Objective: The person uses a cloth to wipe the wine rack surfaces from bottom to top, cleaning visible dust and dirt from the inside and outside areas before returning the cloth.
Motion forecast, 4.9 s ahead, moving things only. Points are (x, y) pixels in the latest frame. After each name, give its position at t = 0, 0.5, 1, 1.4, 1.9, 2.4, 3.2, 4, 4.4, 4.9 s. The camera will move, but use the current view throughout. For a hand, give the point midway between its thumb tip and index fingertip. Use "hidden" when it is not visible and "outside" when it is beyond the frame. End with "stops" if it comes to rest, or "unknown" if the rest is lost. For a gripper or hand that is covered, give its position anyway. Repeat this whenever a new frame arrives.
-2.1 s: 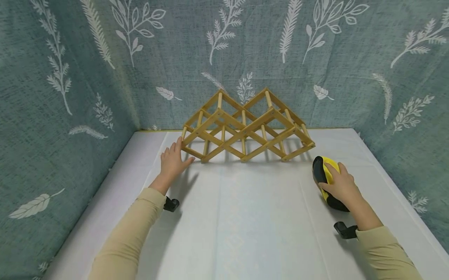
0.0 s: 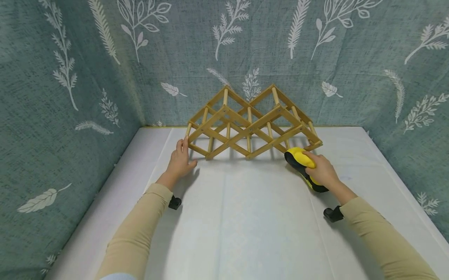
yellow and black cloth: (305, 167) (330, 158) (315, 168) (300, 172) (316, 162) (335, 154) (307, 177) (318, 165) (337, 156) (275, 167)
left hand: (187, 148) (187, 148) (187, 148) (187, 149) (186, 146) (185, 142) (186, 132) (186, 136) stops
right hand: (299, 160) (325, 149) (310, 160) (291, 165) (310, 154) (329, 146) (299, 170) (312, 158) (332, 149) (268, 163)

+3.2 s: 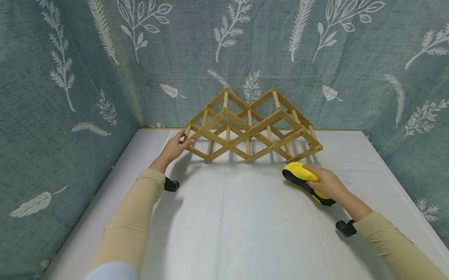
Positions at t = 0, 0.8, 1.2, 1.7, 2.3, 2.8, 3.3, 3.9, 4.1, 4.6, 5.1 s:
yellow and black cloth: (307, 181) (318, 169) (338, 160) (275, 171) (268, 166) (303, 146) (283, 154) (261, 162) (269, 157) (304, 149) (266, 167)
left hand: (185, 134) (185, 138) stops
right hand: (299, 174) (312, 162) (332, 153) (268, 166) (261, 158) (301, 138) (280, 150) (256, 157) (265, 151) (301, 143) (262, 162)

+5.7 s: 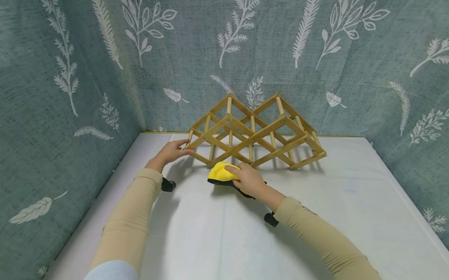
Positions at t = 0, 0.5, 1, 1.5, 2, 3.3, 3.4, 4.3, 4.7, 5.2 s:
yellow and black cloth: (229, 177) (229, 167) (260, 147) (293, 131) (236, 168) (262, 147) (269, 144) (228, 154) (216, 155) (236, 141)
right hand: (223, 174) (220, 162) (256, 141) (291, 125) (232, 162) (260, 139) (267, 135) (223, 144) (210, 145) (233, 130)

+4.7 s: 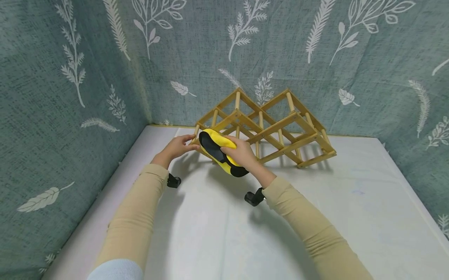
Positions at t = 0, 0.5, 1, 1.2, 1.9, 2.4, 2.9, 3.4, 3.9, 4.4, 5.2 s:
yellow and black cloth: (222, 152) (244, 138) (243, 141) (231, 148) (239, 138) (279, 130) (336, 152) (343, 169) (333, 166) (323, 158) (335, 168)
right hand: (217, 141) (241, 127) (241, 131) (228, 138) (237, 128) (278, 120) (335, 142) (344, 159) (330, 153) (321, 146) (334, 156)

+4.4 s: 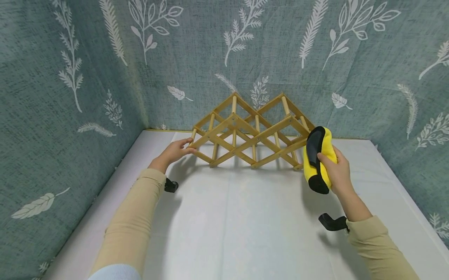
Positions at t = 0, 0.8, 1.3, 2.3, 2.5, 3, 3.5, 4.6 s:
yellow and black cloth: (319, 159) (330, 170) (321, 160) (310, 149) (304, 143) (305, 141) (311, 150) (309, 179)
right hand: (316, 148) (329, 157) (319, 146) (307, 135) (301, 130) (302, 129) (308, 137) (304, 164)

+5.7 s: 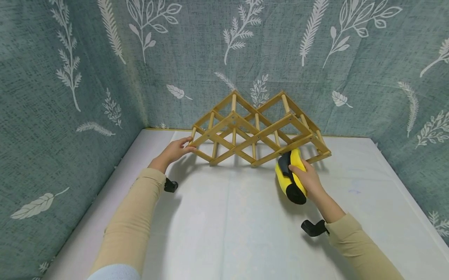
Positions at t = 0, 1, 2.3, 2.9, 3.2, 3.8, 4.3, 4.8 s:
yellow and black cloth: (291, 177) (294, 177) (273, 165) (267, 163) (285, 173) (264, 160) (261, 163) (251, 151)
right hand: (287, 161) (288, 161) (267, 148) (262, 149) (277, 158) (260, 145) (255, 149) (245, 135)

